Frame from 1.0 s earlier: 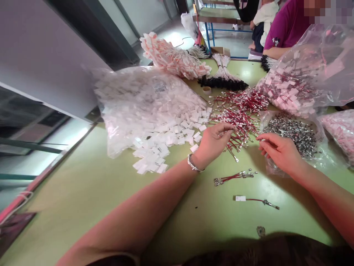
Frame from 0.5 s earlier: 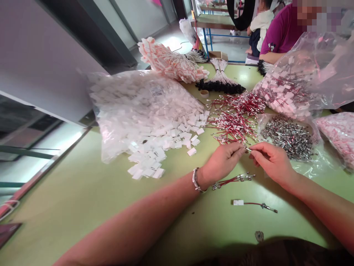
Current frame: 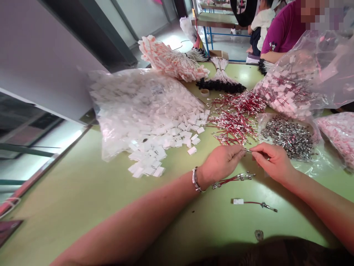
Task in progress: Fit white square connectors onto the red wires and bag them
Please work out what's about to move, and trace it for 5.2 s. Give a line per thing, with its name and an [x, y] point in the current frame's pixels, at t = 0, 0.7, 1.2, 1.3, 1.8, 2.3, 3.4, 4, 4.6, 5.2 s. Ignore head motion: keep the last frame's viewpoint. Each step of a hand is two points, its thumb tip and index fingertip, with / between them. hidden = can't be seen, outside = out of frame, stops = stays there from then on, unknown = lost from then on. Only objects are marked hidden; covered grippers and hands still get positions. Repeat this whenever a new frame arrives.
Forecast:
short red wire with metal ends: hidden hidden [220, 132] [219, 131] [240, 151] [241, 153] hidden hidden hidden hidden
small metal terminal: hidden hidden hidden [264, 134] [249, 148] [248, 153] hidden hidden hidden hidden
short red wire with metal ends: hidden hidden hidden hidden hidden hidden hidden [239, 146] [239, 148] [239, 155]
small metal terminal: hidden hidden hidden hidden hidden hidden hidden hidden [252, 146] [248, 155]
left hand: [242, 153]/[240, 160] [228, 146]/[216, 153] [222, 134]/[219, 142] [221, 130]/[221, 137] [243, 151]/[242, 159] [243, 153]/[243, 161] [242, 149]/[247, 144] [240, 145]/[237, 156] [243, 150]/[243, 155] [241, 154]/[244, 157]
right hand: [253, 154]/[250, 156] [258, 154]/[259, 161] [268, 139]/[267, 140] [269, 138]/[268, 140] [252, 151]/[250, 154] [251, 156]/[250, 162] [253, 147]/[256, 154] [268, 132]/[265, 129] [256, 148]/[253, 149] [252, 158]/[249, 163]

